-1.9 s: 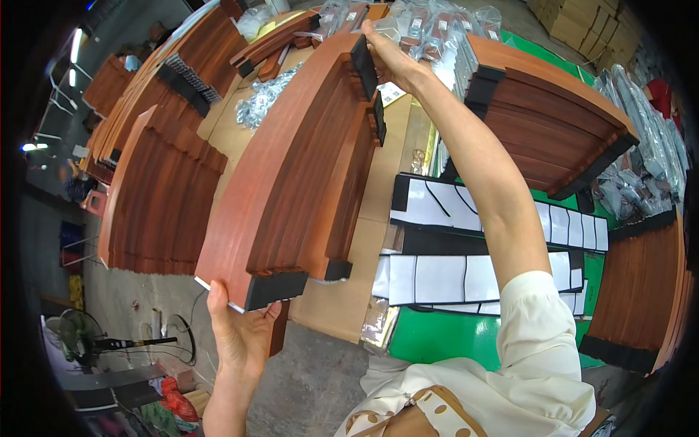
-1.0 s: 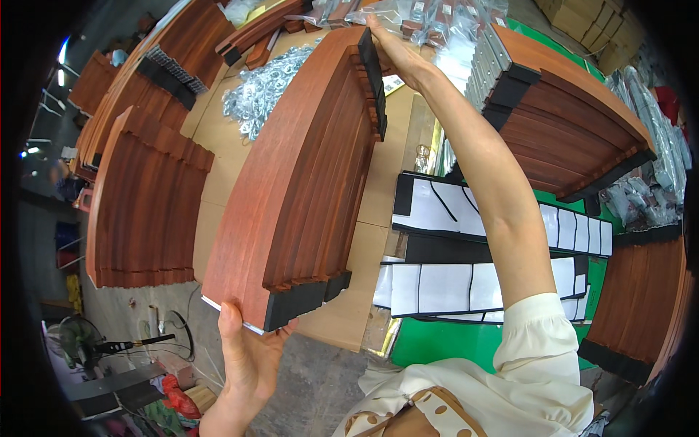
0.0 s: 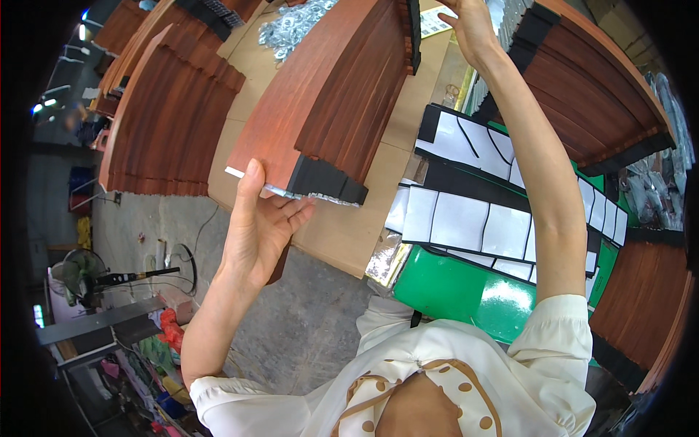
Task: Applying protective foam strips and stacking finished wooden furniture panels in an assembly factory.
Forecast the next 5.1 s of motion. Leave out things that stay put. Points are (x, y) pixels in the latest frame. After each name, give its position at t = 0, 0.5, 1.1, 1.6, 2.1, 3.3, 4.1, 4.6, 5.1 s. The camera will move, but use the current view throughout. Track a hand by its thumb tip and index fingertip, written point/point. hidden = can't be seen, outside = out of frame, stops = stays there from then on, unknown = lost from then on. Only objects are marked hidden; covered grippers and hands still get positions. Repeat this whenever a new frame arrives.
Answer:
stack of foam-padded wooden panels: (323, 87) (319, 93) (334, 64) stops
tapered wooden panel with metal end: (280, 262) (281, 236) (284, 210) (221, 205) (385, 264) (514, 302) stops
small black foam pad: hidden hidden hidden hidden hidden (594, 246) (591, 237) (584, 281) (488, 332)
left hand: (251, 162)/(293, 169) (232, 179)/(277, 168) (283, 241)/(252, 215) (245, 263)/(211, 249) (434, 330)/(404, 305) (454, 285)/(460, 257) (558, 283)/(575, 263) (579, 291)/(579, 278) (475, 336)/(483, 327)
right hand: outside outside (543, 152)/(522, 148) (551, 233)/(536, 225) (399, 366)/(422, 309) (594, 251)/(595, 244) (594, 241)/(595, 237) (590, 287)/(592, 283) (491, 339)/(500, 333)

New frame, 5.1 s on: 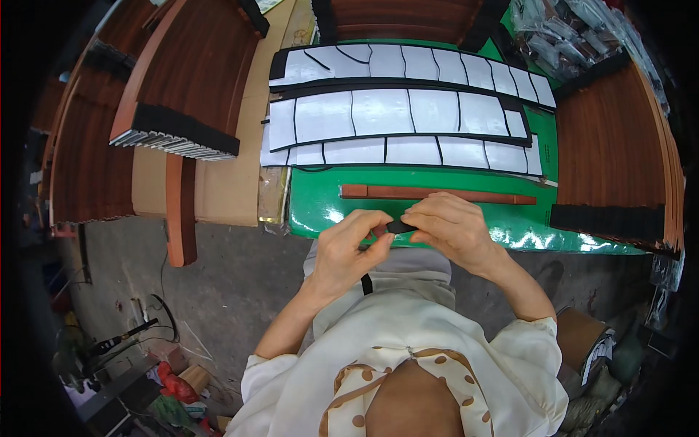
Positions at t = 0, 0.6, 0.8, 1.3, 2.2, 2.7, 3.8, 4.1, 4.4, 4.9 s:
tapered wooden panel with metal end: (439, 194) (445, 195) (428, 189) (416, 191) (419, 191) (420, 191) (423, 192) (416, 193) (412, 195) (421, 187)
small black foam pad: (400, 226) (543, 186) (535, 205) (510, 203) (504, 201) (504, 201) (514, 202) (515, 200) (509, 201) (515, 196)
left hand: (388, 239)/(388, 220) (410, 202)/(429, 181) (392, 195)/(405, 177) (489, 209)/(491, 193) (492, 208)/(495, 193) (492, 207)/(494, 194) (491, 205)/(501, 196) (486, 211)/(501, 198) (489, 214)/(508, 202) (385, 200)/(379, 180)
right hand: (413, 237)/(414, 220) (537, 199)/(538, 183) (535, 213)/(538, 199) (514, 212)/(516, 199) (509, 211)/(510, 198) (508, 211)/(509, 197) (511, 210)/(512, 199) (502, 202)/(506, 194) (520, 197)/(517, 190) (490, 132)/(487, 125)

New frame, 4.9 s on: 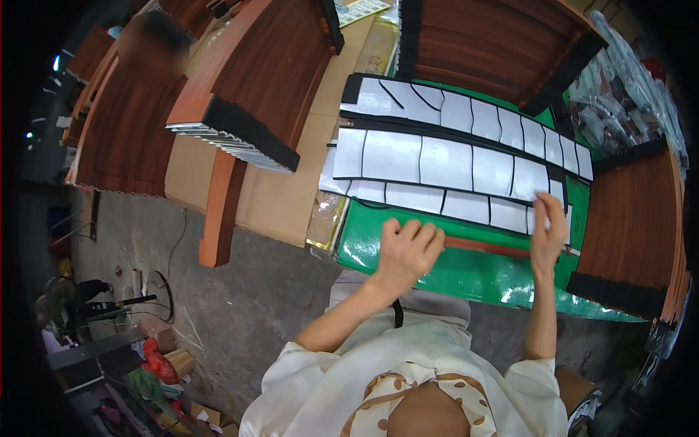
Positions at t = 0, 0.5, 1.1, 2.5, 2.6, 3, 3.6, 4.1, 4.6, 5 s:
tapered wooden panel with metal end: (472, 245) (444, 242) (444, 242) (444, 242) (444, 242) (444, 242) (485, 250) (484, 249) (485, 248) (492, 250)
small black foam pad: hidden (359, 102) (365, 97) (399, 220) (401, 225) (399, 274) (414, 234) stops
left hand: (435, 249)/(437, 231) (372, 138)/(366, 125) (377, 134)/(370, 124) (387, 215)/(384, 203) (386, 229)/(381, 217) (386, 286)/(381, 261) (401, 238)/(399, 221) stops
right hand: (538, 203)/(537, 196) (363, 108)/(358, 102) (371, 100)/(370, 98) (413, 199)/(403, 192) (412, 217)/(400, 208) (411, 281)/(406, 266) (422, 245)/(422, 228) (420, 245)/(419, 229) (421, 242)/(419, 226) (425, 247)/(427, 226)

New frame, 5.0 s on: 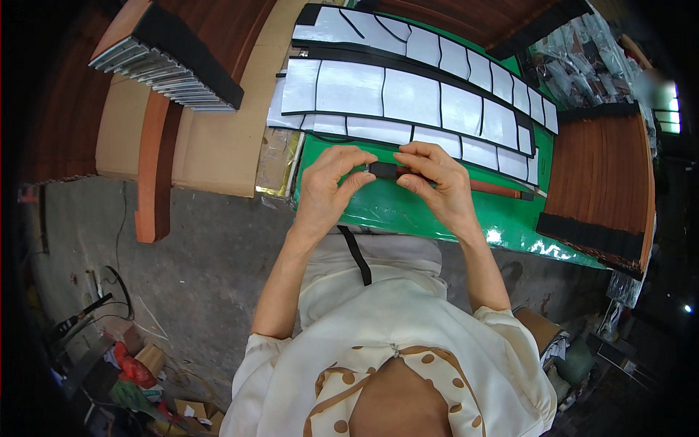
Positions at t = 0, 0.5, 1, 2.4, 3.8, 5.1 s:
tapered wooden panel with metal end: (470, 185) (463, 183) (457, 182) (431, 173) stops
tapered wooden panel with metal end: (153, 164) (153, 164) (153, 164) (183, 284) (446, 181) (438, 186)
left hand: (372, 177)/(369, 158) (368, 176)/(375, 161) (364, 177)/(380, 165) (295, 252)/(230, 221) (361, 187)/(361, 161) (347, 72)/(330, 47)
right hand: (398, 183)/(398, 159) (398, 177)/(396, 160) (391, 183)/(393, 168) (341, 268)/(334, 241) (476, 200)/(469, 173) (327, 15)/(324, 16)

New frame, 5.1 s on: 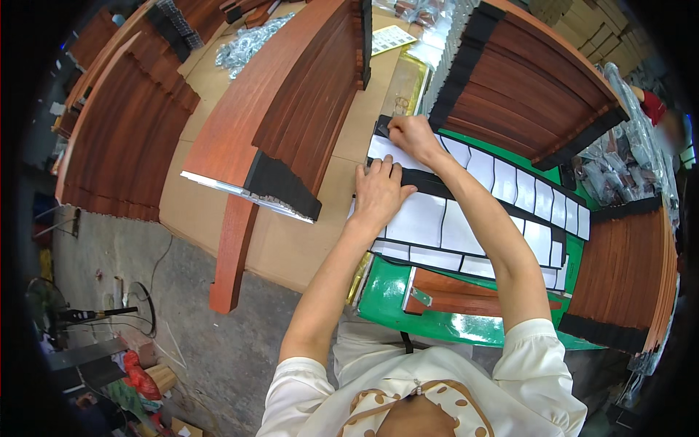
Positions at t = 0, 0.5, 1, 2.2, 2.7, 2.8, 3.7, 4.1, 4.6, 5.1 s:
tapered wooden panel with metal end: (475, 304) (475, 304) (475, 304) (475, 304) (503, 303) (502, 303) (501, 302) (506, 301) (501, 296) (499, 294)
small black foam pad: (386, 130) (435, 241) (473, 321) (508, 311) (445, 304) (441, 304) stops
left hand: (411, 192)/(397, 165) (432, 238)/(421, 224) (463, 333)/(462, 306) (400, 303)/(402, 297) (427, 303)/(424, 285) (427, 303)/(425, 286) (427, 305)/(428, 287) (426, 304)/(430, 287) (422, 296)/(430, 284) (421, 295)/(431, 286)
right hand: (395, 130)/(392, 129) (449, 245)/(450, 241) (469, 319)/(459, 303) (502, 315)/(497, 298) (448, 308)/(452, 295) (446, 309)/(448, 297) (443, 307)/(445, 296) (449, 306)/(453, 290) (447, 304)/(452, 290) (446, 302)/(452, 292)

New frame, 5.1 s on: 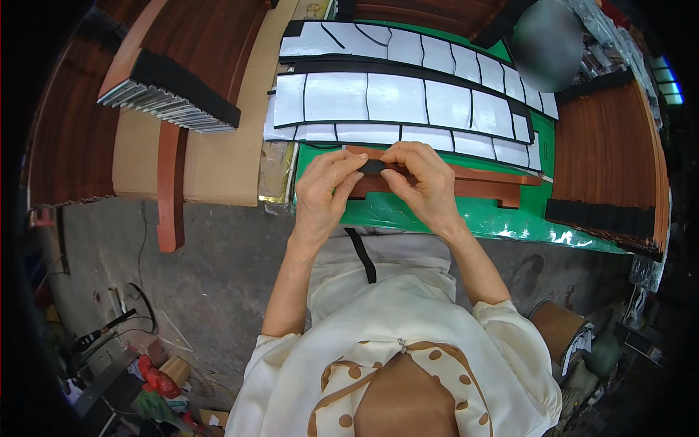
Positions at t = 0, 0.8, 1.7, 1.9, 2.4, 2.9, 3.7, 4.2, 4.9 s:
tapered wooden panel with metal end: (460, 173) (457, 172) (421, 184) (466, 182) (466, 182) (466, 182) (466, 182) (458, 176) (428, 178)
small black foam pad: (372, 167) (373, 166) (367, 171) (407, 164) (407, 164) (407, 164) (407, 164) (397, 151) (443, 151)
small black foam pad: hidden hidden hidden hidden (507, 110) (529, 102) (542, 163) (525, 192) (510, 192)
left hand: (355, 173)/(361, 156) (352, 173)/(361, 156) (347, 185)/(358, 167) (386, 150)/(402, 121) (494, 153)/(500, 134) (497, 146)/(504, 132) (532, 170)/(554, 136) (452, 187)/(471, 173) (497, 196)/(500, 182)
right hand: (385, 174)/(388, 160) (386, 173)/(389, 159) (432, 171)/(430, 157) (535, 125)/(535, 115) (511, 122)/(510, 120) (534, 106)/(531, 102) (543, 174)/(550, 160) (526, 201)/(531, 186) (516, 201)/(519, 188)

